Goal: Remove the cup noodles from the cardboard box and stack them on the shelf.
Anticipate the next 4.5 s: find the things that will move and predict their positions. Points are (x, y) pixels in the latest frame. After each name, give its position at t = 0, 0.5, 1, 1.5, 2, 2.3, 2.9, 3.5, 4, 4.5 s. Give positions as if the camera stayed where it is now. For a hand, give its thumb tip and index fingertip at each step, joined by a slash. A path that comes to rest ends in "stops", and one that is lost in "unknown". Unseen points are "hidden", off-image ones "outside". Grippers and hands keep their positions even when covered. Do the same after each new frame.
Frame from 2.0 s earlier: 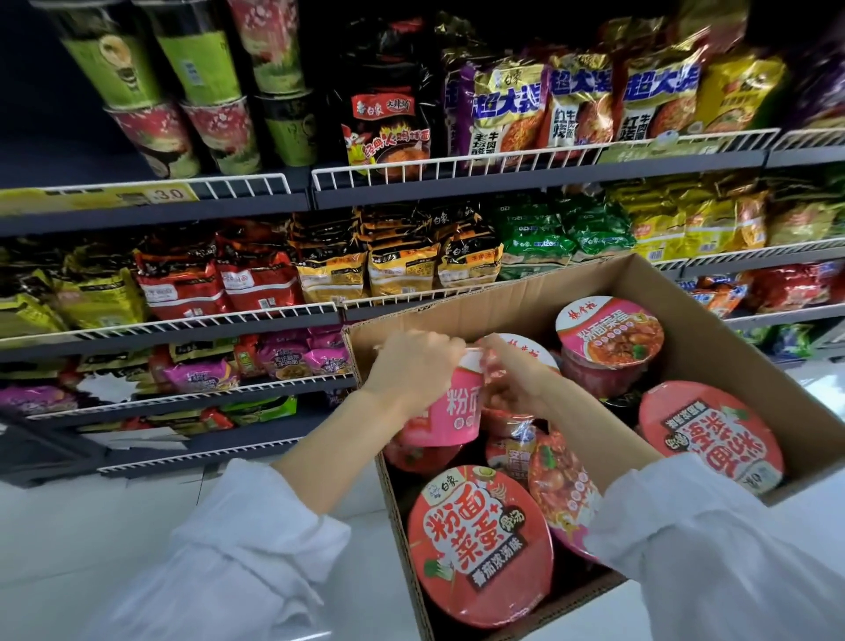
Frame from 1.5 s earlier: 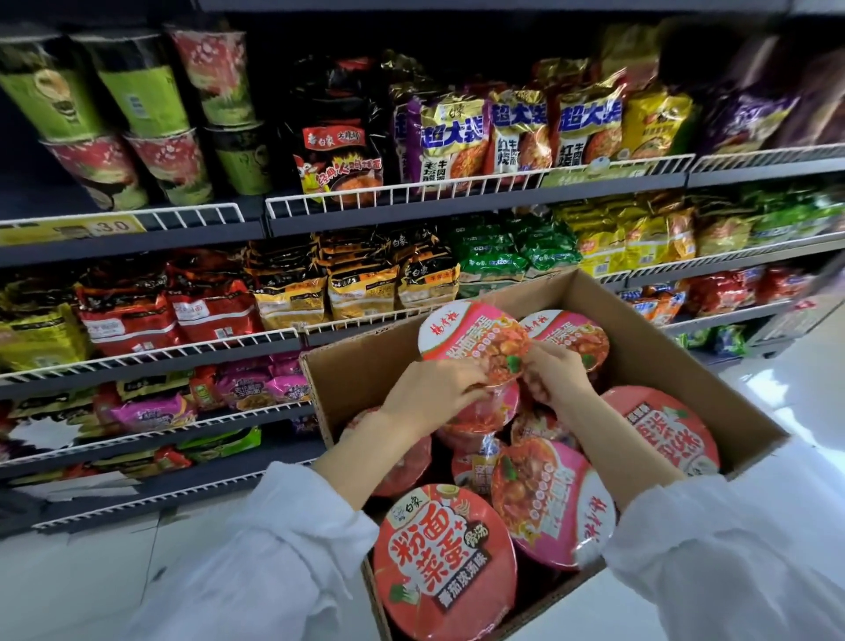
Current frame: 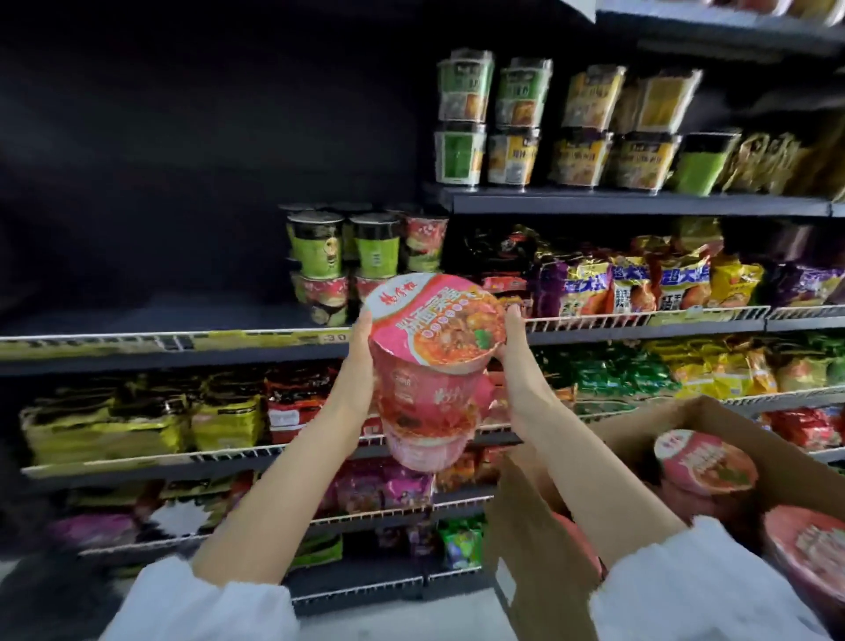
pink noodle bowl: (433, 350) (193, 260) (202, 221) (216, 225) (186, 232) (177, 234) stops
pink noodle bowl: (429, 436) (210, 343) (217, 285) (229, 283) (203, 290) (196, 293) (194, 288) stops
left hand: (371, 306)/(393, 306) (129, 217)/(171, 247) (166, 191)/(188, 214) (187, 197)/(204, 226) (148, 196)/(180, 223) (136, 209)/(166, 225) (134, 211)/(153, 233) (235, 285)/(240, 278) (442, 425)/(448, 422) (650, 480)/(640, 476)
right hand: (509, 303)/(472, 321) (252, 225)/(229, 250) (235, 193)/(231, 222) (240, 201)/(243, 225) (212, 209)/(217, 234) (196, 211)/(209, 237) (194, 207)/(206, 229) (252, 275)/(245, 273) (460, 414)/(463, 426) (666, 480)/(659, 463)

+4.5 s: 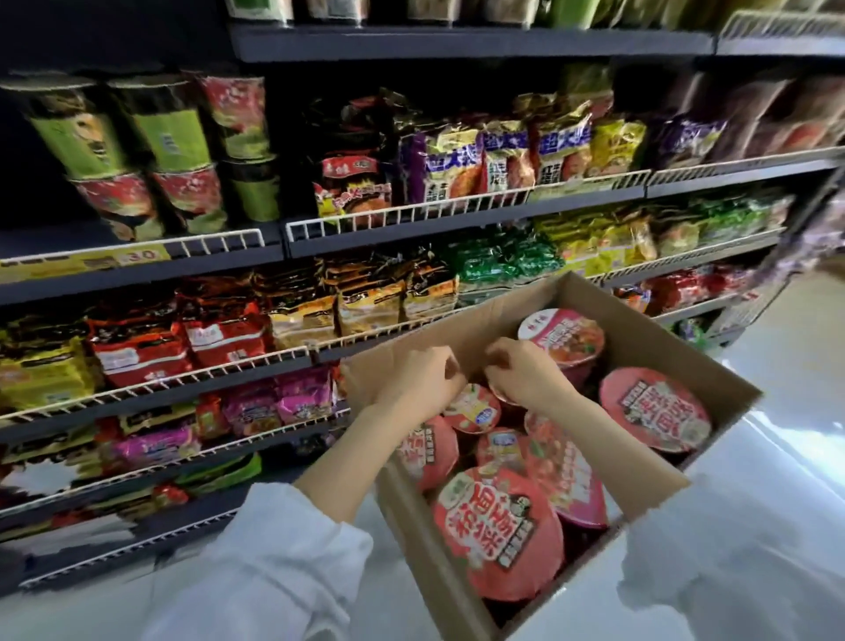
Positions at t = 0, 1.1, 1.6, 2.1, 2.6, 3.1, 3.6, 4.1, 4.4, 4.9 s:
pink noodle bowl: (561, 344) (562, 336) (580, 322) (549, 262) (243, 176) outside outside outside outside outside
red-orange noodle bowl: (655, 410) (629, 425) (607, 404) (529, 353) (306, 292) outside outside outside outside outside
left hand: (465, 373)/(461, 369) (537, 335)/(542, 339) (551, 317)/(557, 315) (518, 231)/(512, 240) (94, 122)/(213, 146) outside outside outside outside outside
right hand: (487, 369)/(488, 351) (603, 381)/(629, 384) (624, 351)/(630, 361) (583, 303)/(592, 311) (333, 126)/(314, 203) outside outside outside outside outside

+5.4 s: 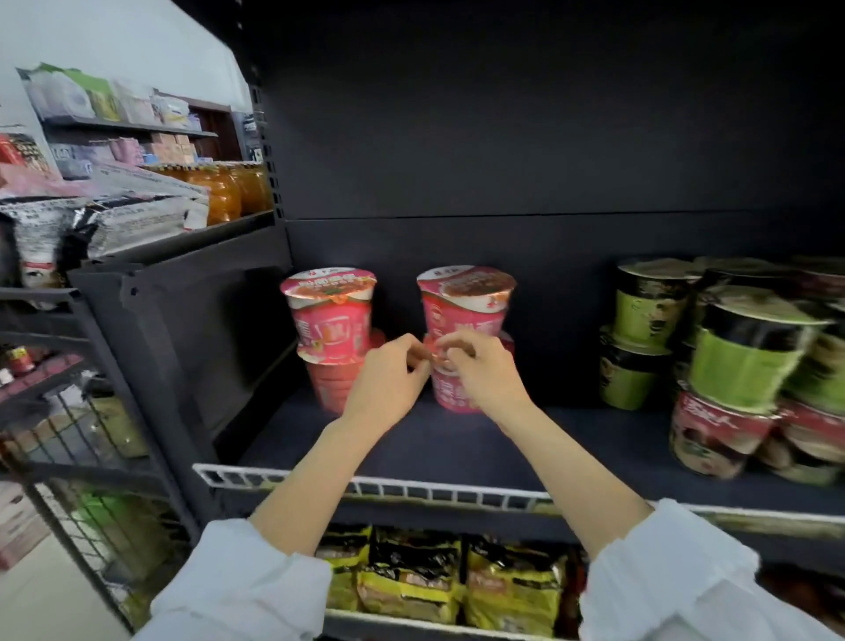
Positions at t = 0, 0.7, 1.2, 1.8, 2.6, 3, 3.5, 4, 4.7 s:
left hand: (422, 362)/(428, 357) outside unknown
right hand: (455, 352)/(434, 347) outside unknown

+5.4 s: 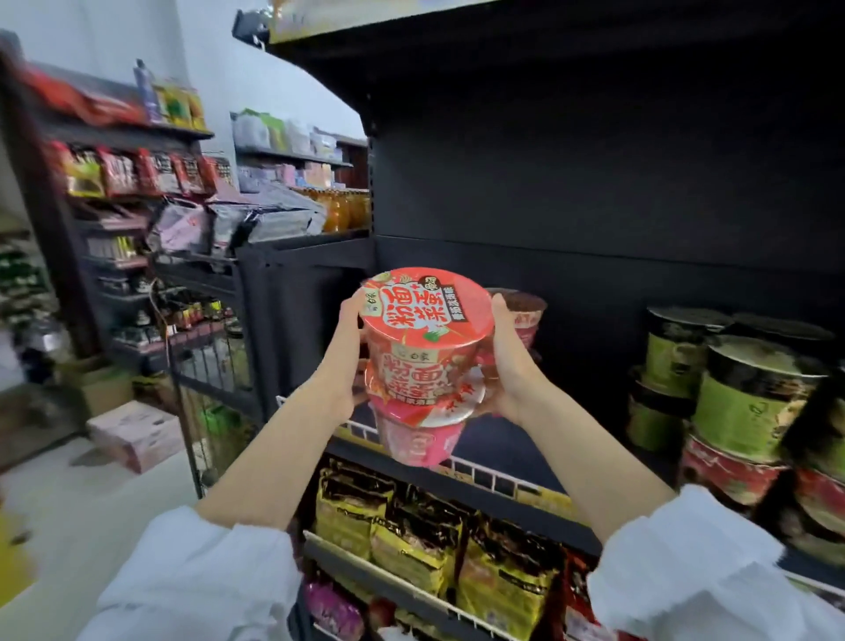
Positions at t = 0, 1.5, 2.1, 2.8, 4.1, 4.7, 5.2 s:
red-orange noodle bowl: (425, 328) (337, 324) stops
pink noodle bowl: (421, 426) (351, 391) (337, 385) stops
left hand: (365, 293)/(392, 328) (318, 348)/(319, 356) outside unknown
right hand: (492, 293)/(454, 330) (386, 360)/(374, 362) outside unknown

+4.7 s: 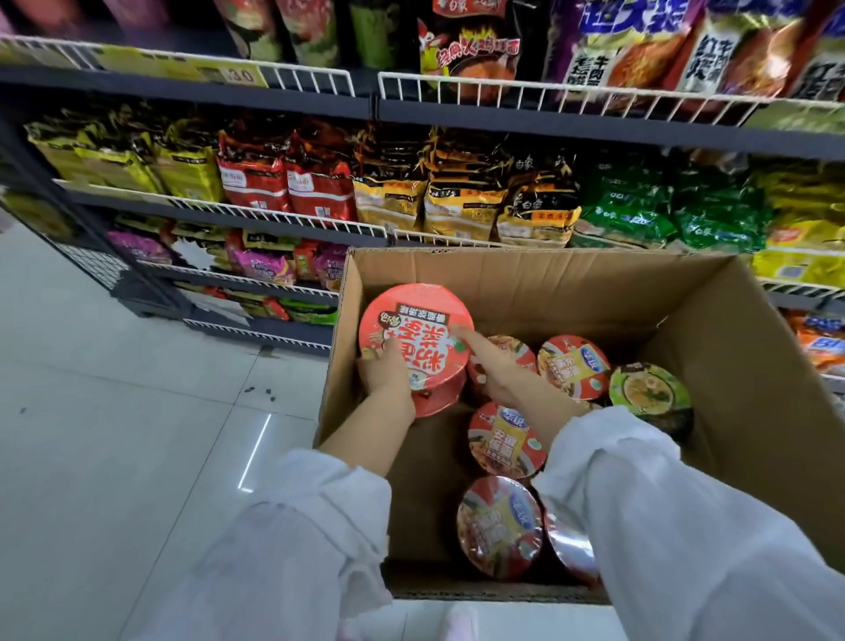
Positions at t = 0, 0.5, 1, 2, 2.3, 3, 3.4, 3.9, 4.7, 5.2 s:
red-orange noodle bowl: (416, 337) (423, 337) (470, 225) outside outside outside outside outside stops
red-orange noodle bowl: (433, 394) (437, 400) (461, 336) outside outside (19, 22) (20, 20) (15, 8) stops
left hand: (394, 333)/(385, 350) (390, 332)/(407, 351) (384, 205)/(395, 232) outside outside outside outside outside (95, 168)/(112, 172) (419, 324)/(430, 333)
right hand: (448, 331)/(447, 340) (455, 328)/(445, 341) (529, 211)/(491, 234) outside outside outside outside outside (165, 179)/(152, 184) (473, 352)/(461, 350)

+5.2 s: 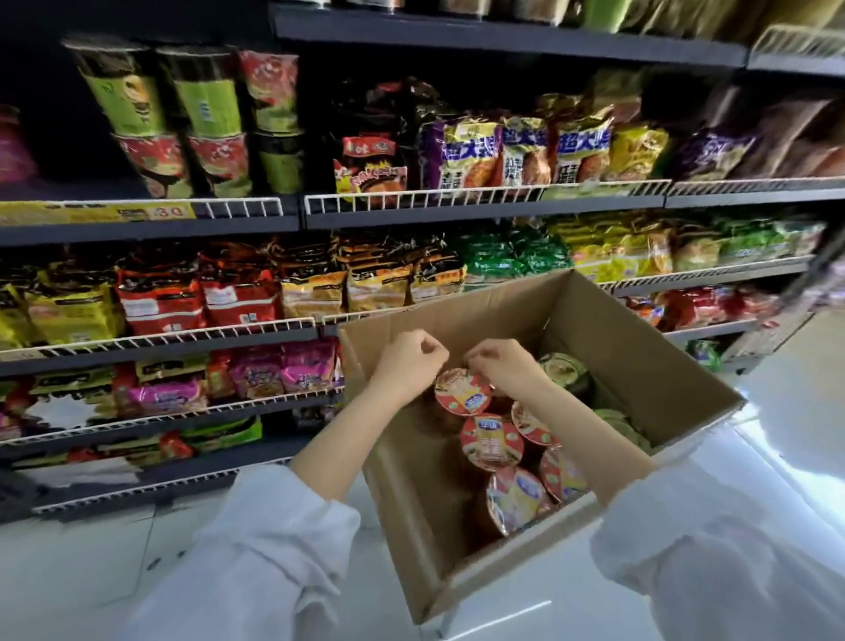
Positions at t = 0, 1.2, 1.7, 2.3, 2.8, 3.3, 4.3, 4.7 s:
green and black noodle cup: (564, 374) (561, 339) (533, 374) (530, 340) (393, 241) (28, 192) (17, 124) (51, 127)
green and black noodle cup: (621, 431) (621, 431) (627, 441) (625, 391) (465, 261) (124, 171) outside outside
left hand: (444, 345)/(449, 351) (587, 377)/(532, 319) (558, 399)/(510, 358) (558, 360)/(504, 324) (431, 257)/(358, 220) (97, 206)/outside (41, 121)/(4, 109) (61, 123)/(36, 117)
right hand: (475, 358)/(463, 363) (551, 352)/(551, 309) (593, 449)/(577, 402) (585, 403)/(569, 354) (435, 253)/(437, 198) (74, 133)/(127, 94) outside outside

